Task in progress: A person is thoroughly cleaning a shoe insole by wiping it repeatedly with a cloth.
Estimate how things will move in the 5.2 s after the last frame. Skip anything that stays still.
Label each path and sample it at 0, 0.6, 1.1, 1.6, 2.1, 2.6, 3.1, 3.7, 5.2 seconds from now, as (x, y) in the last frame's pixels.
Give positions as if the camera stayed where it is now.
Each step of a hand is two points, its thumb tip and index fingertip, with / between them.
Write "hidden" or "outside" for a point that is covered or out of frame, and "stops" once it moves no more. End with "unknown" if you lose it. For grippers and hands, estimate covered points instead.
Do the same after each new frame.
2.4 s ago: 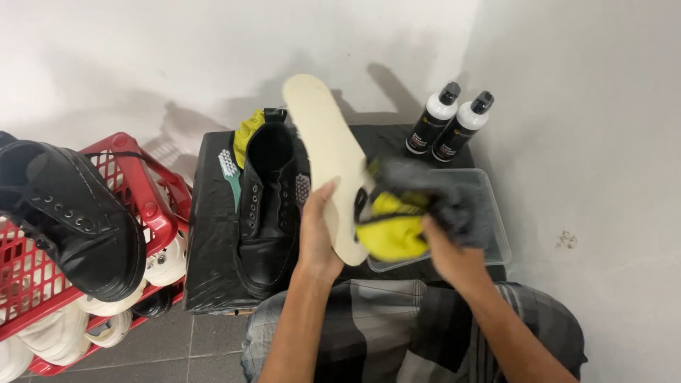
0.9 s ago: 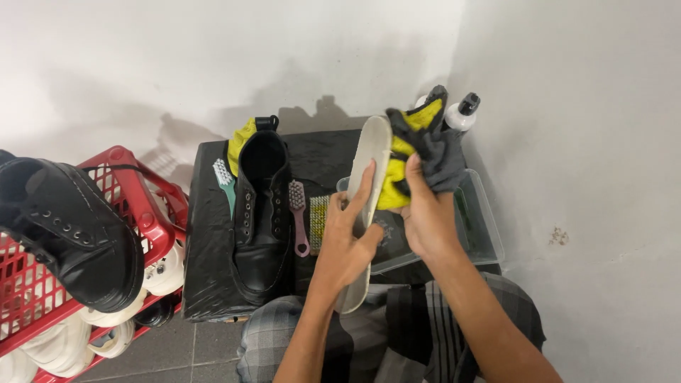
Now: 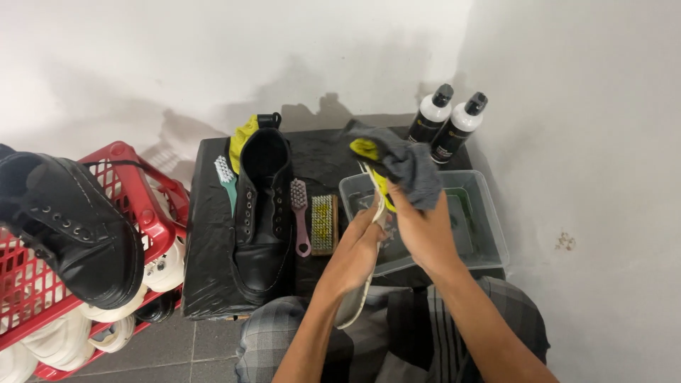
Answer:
cream shoe insole: (375, 229) (384, 221) (370, 216) (372, 221) (375, 224) (369, 207) (358, 213) (360, 215) (345, 185)
grey and yellow cloth: (399, 167) (441, 141) (487, 139) (439, 148) (424, 157) (427, 143) (340, 194) (342, 192) (371, 231)
left hand: (383, 232)/(392, 210) (384, 232)/(393, 192) (367, 220)/(370, 192) (368, 210)/(365, 189) (375, 224)/(368, 193) (365, 220)/(387, 179) (343, 219)/(365, 210) (342, 210)/(371, 210) (328, 187)/(365, 186)
right hand: (390, 183)/(388, 174) (428, 162)/(462, 125) (485, 148)/(508, 139) (425, 168)/(455, 145) (405, 177)/(407, 170) (413, 169)/(437, 129) (337, 241)/(342, 173) (339, 229)/(336, 180) (383, 256)/(366, 222)

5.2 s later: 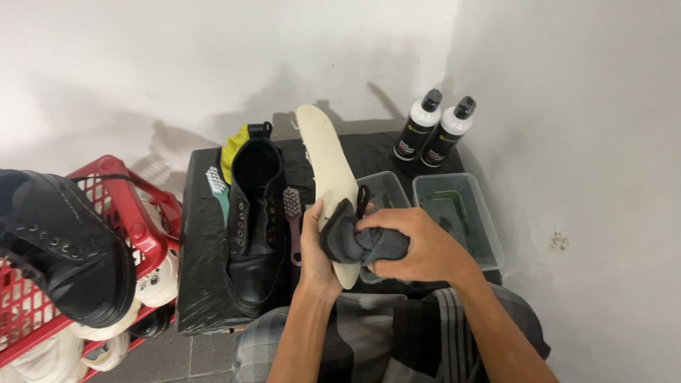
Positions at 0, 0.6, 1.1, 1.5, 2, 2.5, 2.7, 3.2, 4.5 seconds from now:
cream shoe insole: (336, 194) (341, 188) (350, 189) (361, 191) (321, 191) (353, 195) (362, 195) (365, 201) (338, 187)
grey and yellow cloth: (362, 239) (363, 229) (369, 212) (381, 179) (339, 208) (376, 176) (389, 171) (383, 167) (355, 213)
left hand: (319, 197)/(356, 193) (316, 194)/(358, 192) (348, 207)/(360, 204) (341, 194)/(369, 205) (298, 203)/(334, 190) (338, 196)/(363, 202) (348, 196)/(371, 206) (353, 200)/(378, 213) (301, 198)/(350, 191)
right hand: (375, 263)/(356, 231) (358, 258)/(362, 232) (353, 225)/(358, 190) (367, 173)/(377, 162) (336, 250)/(327, 182) (367, 207)/(378, 150) (369, 194)/(396, 145) (390, 185)/(366, 166) (359, 233)/(332, 207)

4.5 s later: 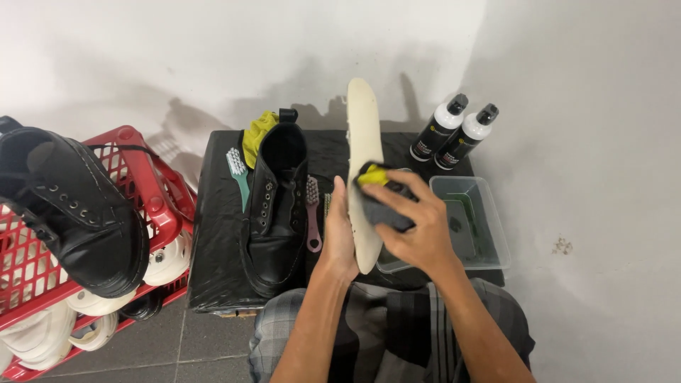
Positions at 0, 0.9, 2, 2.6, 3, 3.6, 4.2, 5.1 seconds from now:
cream shoe insole: (365, 173) (382, 173) (368, 163) (381, 166) (387, 177) (392, 168) (359, 155) (374, 179)
grey and yellow cloth: (384, 198) (393, 196) (392, 213) (401, 222) (405, 249) (430, 176) (375, 218) (383, 203)
left hand: (330, 180)/(374, 178) (362, 182)/(378, 184) (334, 175)/(366, 174) (365, 174)/(388, 177) (361, 176)/(370, 167) (382, 201)/(383, 169) (327, 175)/(380, 160) (360, 169)/(363, 173)
right hand: (383, 218)/(364, 190) (385, 206)/(383, 171) (386, 220)/(385, 194) (396, 227)/(396, 216) (409, 262)/(396, 239) (431, 180)/(439, 174) (364, 247)/(372, 186) (372, 210)/(385, 167)

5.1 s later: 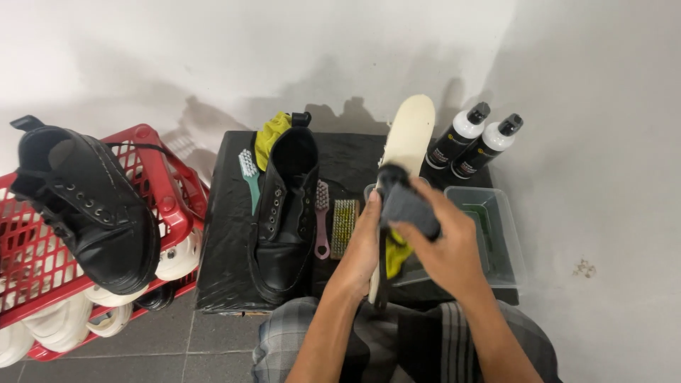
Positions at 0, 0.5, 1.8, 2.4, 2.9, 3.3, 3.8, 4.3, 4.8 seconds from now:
cream shoe insole: (396, 191) (394, 205) (419, 208) (404, 200) (401, 190) (416, 199) (414, 202) (417, 198) (407, 196)
grey and yellow cloth: (405, 218) (420, 192) (473, 179) (424, 214) (426, 193) (470, 159) (459, 170) (460, 198) (441, 231)
left hand: (384, 182)/(384, 183) (392, 192)/(395, 179) (393, 202)/(421, 204) (384, 197)/(392, 192) (389, 184)/(391, 178) (412, 201)/(429, 194) (403, 207)/(430, 213) (394, 198)/(435, 217) (388, 202)/(417, 200)
right hand: (393, 225)/(410, 180) (406, 192)/(419, 152) (460, 177)/(482, 149) (412, 221)/(420, 195) (420, 219)/(420, 173) (453, 172)/(503, 135) (455, 182)/(473, 145) (466, 192)/(466, 170) (443, 223)/(432, 209)

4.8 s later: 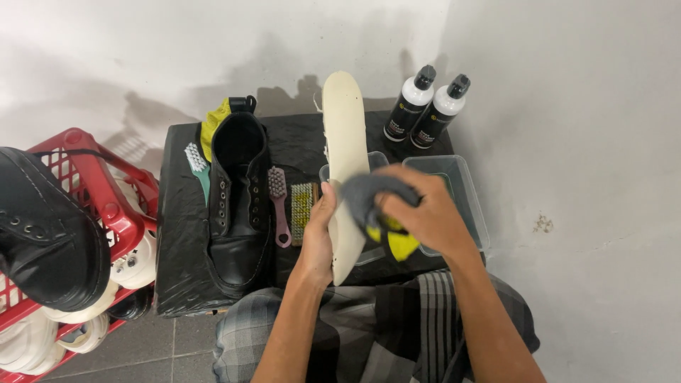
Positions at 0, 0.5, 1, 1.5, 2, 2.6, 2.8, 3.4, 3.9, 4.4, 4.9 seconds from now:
cream shoe insole: (347, 176) (322, 179) (311, 180) (316, 185) (310, 182) (360, 188) (322, 178) (338, 181) (343, 179) (345, 188) (331, 188)
grey and yellow cloth: (381, 207) (345, 216) (327, 221) (327, 223) (322, 222) (384, 133) (352, 188) (362, 137) (388, 145) (377, 139) (385, 148)
left hand: (323, 185)/(362, 179) (299, 178)/(336, 176) (284, 182)/(334, 184) (290, 184)/(339, 185) (286, 183)/(332, 183) (357, 191)/(381, 180) (326, 190)/(322, 158) (335, 192)/(340, 161) (340, 199)/(343, 167) (344, 200)/(344, 156) (345, 192)/(325, 170)
right hand: (382, 199)/(371, 186) (339, 221)/(333, 193) (307, 289)/(317, 200) (319, 269)/(317, 200) (294, 295)/(312, 199) (366, 126)/(390, 100) (332, 187)/(341, 162) (349, 142)/(359, 104) (419, 123)/(417, 126) (376, 124)/(374, 112) (407, 115)/(387, 118)

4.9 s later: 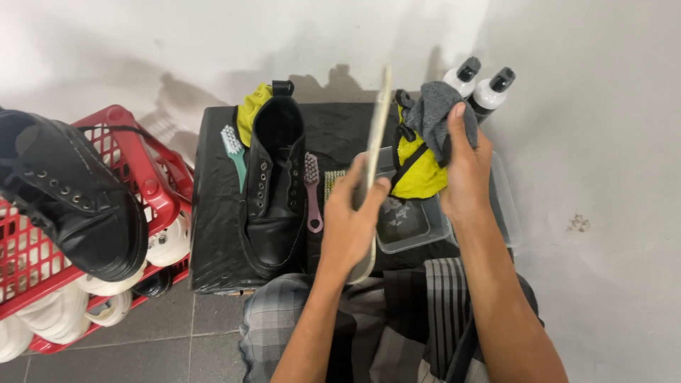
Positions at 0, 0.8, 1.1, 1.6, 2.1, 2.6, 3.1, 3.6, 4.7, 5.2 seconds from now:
cream shoe insole: (370, 176) (380, 188) (373, 197) (369, 187) (346, 184) (328, 177) (369, 151) (386, 163) (371, 156) (370, 183)
grey and yellow cloth: (430, 138) (412, 148) (400, 187) (399, 181) (422, 150) (390, 220) (390, 176) (474, 142) (392, 149) (382, 189)
left hand: (387, 180)/(363, 158) (374, 217)/(387, 144) (364, 213)/(382, 151) (359, 204)/(381, 153) (330, 177)/(332, 177) (296, 159)/(329, 144) (350, 131)/(361, 152) (350, 155)/(398, 167) (353, 154)/(387, 157) (336, 160)/(378, 167)
right hand: (458, 106)/(434, 109) (394, 154)/(408, 118) (382, 199)/(380, 166) (381, 186)/(388, 160) (421, 156)/(437, 127) (400, 233)/(374, 197) (381, 180)/(386, 138) (477, 157)/(520, 131) (392, 171)/(398, 119) (381, 192)/(368, 175)

